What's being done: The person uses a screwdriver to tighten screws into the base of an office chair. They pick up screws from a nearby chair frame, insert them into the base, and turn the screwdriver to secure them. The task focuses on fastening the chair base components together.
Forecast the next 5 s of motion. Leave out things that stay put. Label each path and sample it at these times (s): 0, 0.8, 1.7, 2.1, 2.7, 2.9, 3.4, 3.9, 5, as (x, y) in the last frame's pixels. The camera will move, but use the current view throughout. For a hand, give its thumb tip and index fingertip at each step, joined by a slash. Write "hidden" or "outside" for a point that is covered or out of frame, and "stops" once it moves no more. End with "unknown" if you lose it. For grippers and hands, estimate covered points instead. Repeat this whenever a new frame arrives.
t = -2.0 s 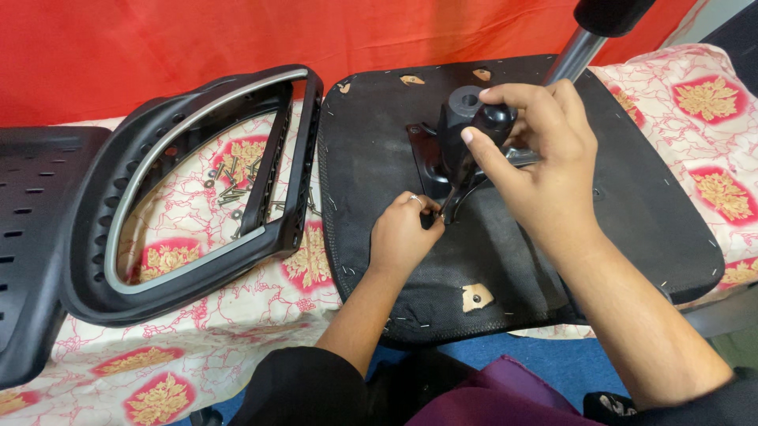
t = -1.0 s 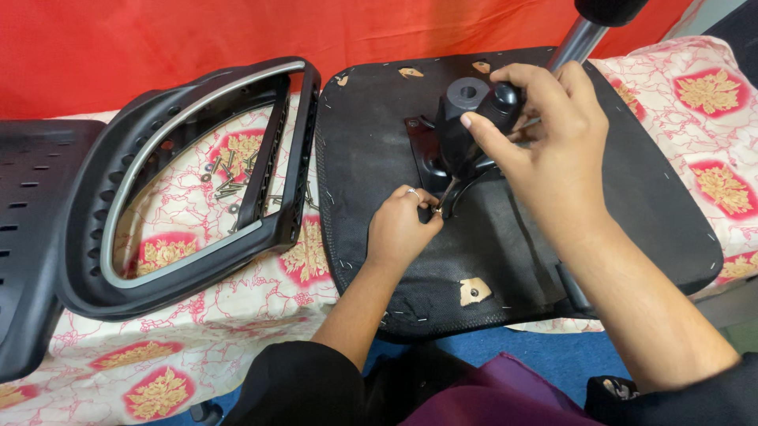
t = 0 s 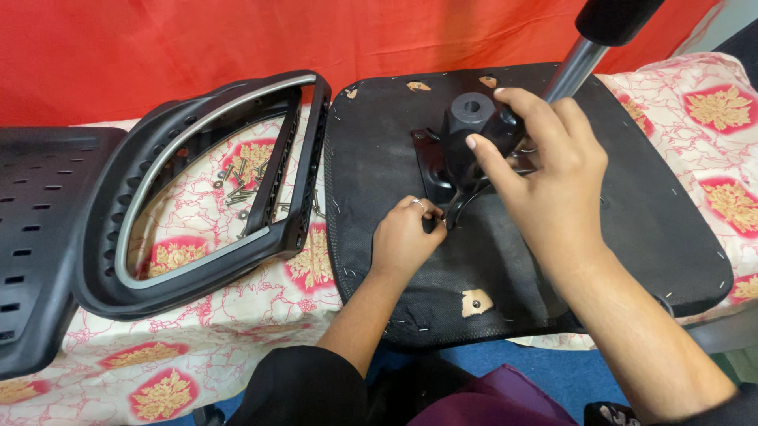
black-handled screwdriver: (483, 156) (479, 156) (497, 150) (480, 154) (473, 152) (466, 159) (476, 154) (489, 151) (601, 175)
left hand: (443, 224)/(436, 217) (445, 225)/(438, 217) (445, 225)/(439, 217) (447, 222)/(440, 217) (448, 224)/(442, 215) (449, 226)/(441, 214) (448, 224)/(441, 215) (446, 224)/(440, 214) (449, 191)/(427, 164)
right hand: (477, 139)/(501, 95) (483, 140)/(492, 91) (506, 129)/(522, 72) (495, 145)/(486, 86) (493, 143)/(474, 87) (484, 151)/(468, 98) (477, 135)/(498, 97) (487, 123)/(535, 102) (673, 130)/(676, 117)

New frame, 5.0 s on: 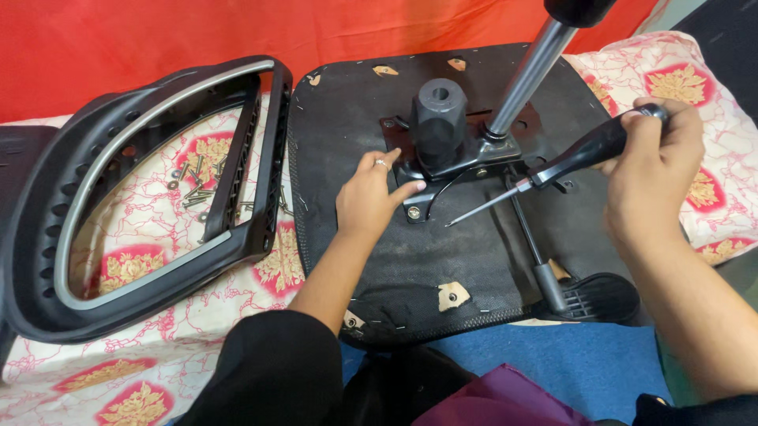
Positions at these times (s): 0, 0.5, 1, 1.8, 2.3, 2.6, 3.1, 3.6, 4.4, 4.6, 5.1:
black-handled screwdriver: (568, 161) (534, 151) (489, 149) (465, 151) (443, 153) (447, 152) (434, 148) (429, 137) (430, 135) (429, 141) (429, 142)
left hand: (418, 182)/(394, 153) (398, 168)/(398, 152) (405, 213)/(409, 202) (412, 217)/(410, 202) (417, 227)/(410, 199) (417, 221)/(410, 204) (418, 219)/(407, 211) (423, 220)/(406, 213) (420, 218)/(408, 206) (417, 215)/(410, 205) (423, 217)/(410, 207)
right hand: (638, 113)/(641, 99) (593, 120)/(604, 98) (524, 121)/(542, 94) (489, 137)/(497, 91) (447, 147)/(442, 87) (460, 148)/(446, 92) (442, 129)/(428, 83) (426, 110)/(424, 72) (441, 110)/(434, 72) (421, 115)/(431, 75) (418, 118)/(422, 79)

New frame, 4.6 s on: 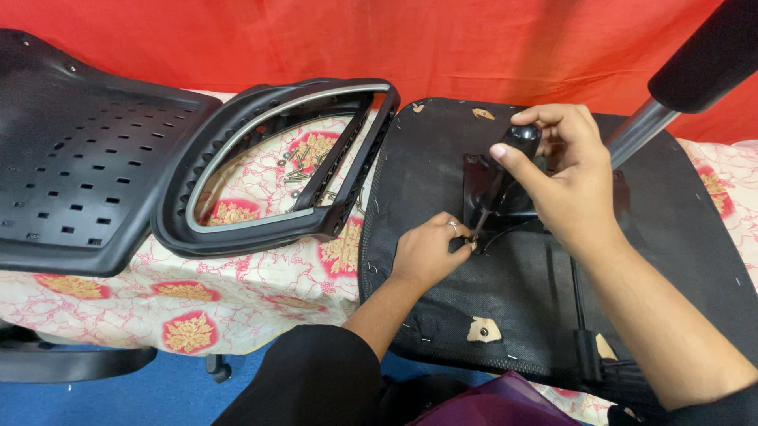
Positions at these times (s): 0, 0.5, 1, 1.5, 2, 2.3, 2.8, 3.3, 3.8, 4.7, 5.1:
black-handled screwdriver: (501, 178) (500, 178) (505, 180) (597, 152) (557, 208) (562, 209) (564, 210) (564, 216) (578, 196) (559, 197) (562, 202)
left hand: (472, 246)/(469, 235) (478, 249)/(469, 237) (473, 247)/(469, 237) (476, 248)/(466, 241) (487, 257)/(466, 238) (484, 255)/(463, 220) (480, 255)/(468, 234) (473, 244)/(471, 242) (465, 240)/(476, 241) (472, 239)/(479, 237) (475, 242)/(461, 240)
right hand: (500, 153)/(518, 122) (496, 155)/(509, 124) (502, 161)/(519, 124) (635, 85)/(657, 47) (502, 173)/(530, 125) (508, 169)/(524, 135) (511, 170)/(527, 142) (513, 171)/(528, 143) (526, 142)/(548, 113) (539, 154)/(574, 138) (548, 162)/(582, 152)

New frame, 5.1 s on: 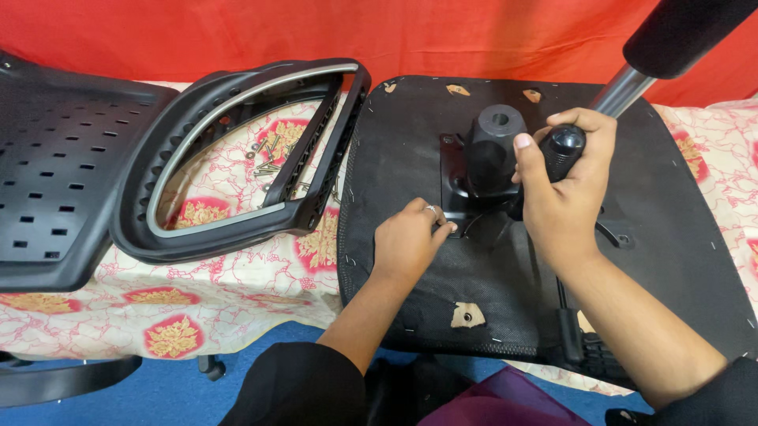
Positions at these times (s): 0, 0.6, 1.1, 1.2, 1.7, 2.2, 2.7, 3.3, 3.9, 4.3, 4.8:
black-handled screwdriver: (537, 183) (536, 182) (534, 185) (535, 184) (535, 184) (530, 184) (473, 171) (433, 161) (442, 149) stops
left hand: (454, 227)/(440, 226) (440, 232)/(452, 228) (454, 229)/(447, 231) (449, 227)/(451, 228) (452, 227)/(445, 228) (411, 187)/(425, 175) (350, 162)/(355, 155) (263, 177)/(265, 173) (295, 154)/(296, 144) (253, 133)/(254, 134) (253, 144)/(259, 140)
right hand: (521, 142)/(555, 130) (529, 137)/(562, 127) (529, 140)/(561, 131) (533, 140)/(565, 134) (532, 139)/(564, 135) (528, 145)/(558, 136) (480, 122)/(513, 116) (438, 121)/(468, 110) (463, 100)/(491, 97) (462, 107)/(490, 103) (466, 112)/(493, 107)

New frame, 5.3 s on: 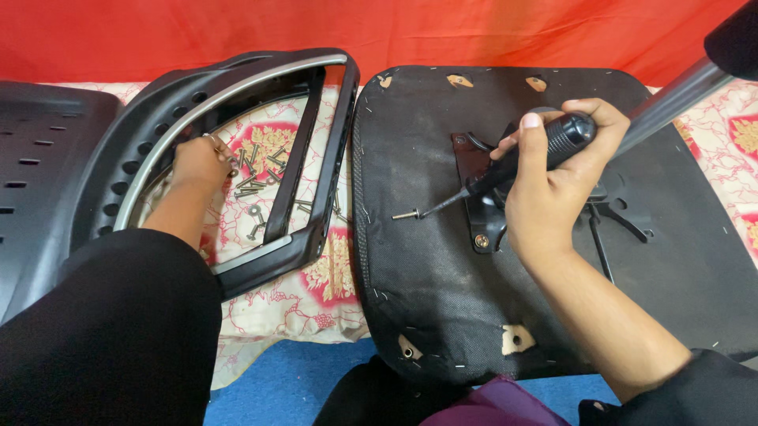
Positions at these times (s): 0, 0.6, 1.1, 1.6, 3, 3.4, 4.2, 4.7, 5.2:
black-handled screwdriver: (501, 172) (533, 171) (579, 172) (543, 167) (547, 159) (544, 161) (609, 111) (601, 83) (568, 80)
silver screw with washer: hidden hidden (357, 158) (466, 155) (499, 143) (497, 146) (434, 141) (454, 139) (455, 138)
left hand: (224, 163)/(227, 158) (219, 166)/(217, 164) (361, 161)/(362, 148) (463, 158)/(468, 146) (495, 125)/(489, 126) (495, 126)/(490, 123) (433, 142)/(433, 132) (453, 136)/(455, 129) (454, 137)/(453, 130)
right hand: (531, 118)/(567, 116) (574, 119)/(614, 116) (626, 113)/(680, 112) (518, 139)/(579, 124) (513, 139)/(569, 116) (516, 144)/(566, 117) (656, 65)/(711, 38) (621, 58)/(670, 40) (585, 51)/(624, 31)

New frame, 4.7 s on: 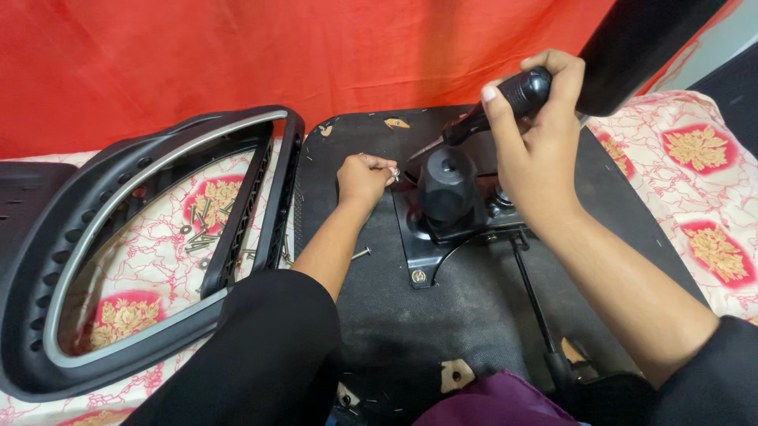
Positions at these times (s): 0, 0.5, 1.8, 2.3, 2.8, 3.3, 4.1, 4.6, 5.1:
black-handled screwdriver: (480, 117) (461, 115) (408, 93) (401, 91) (397, 90) (398, 94) (404, 92) stops
right hand: (490, 94)/(528, 76) (468, 89)/(498, 69) (408, 80)/(411, 13) (408, 60)/(398, 10) (385, 65)/(393, 20) (387, 64)/(392, 24) (414, 59)/(405, 26) (397, 69)/(405, 34) (395, 75)/(402, 38)

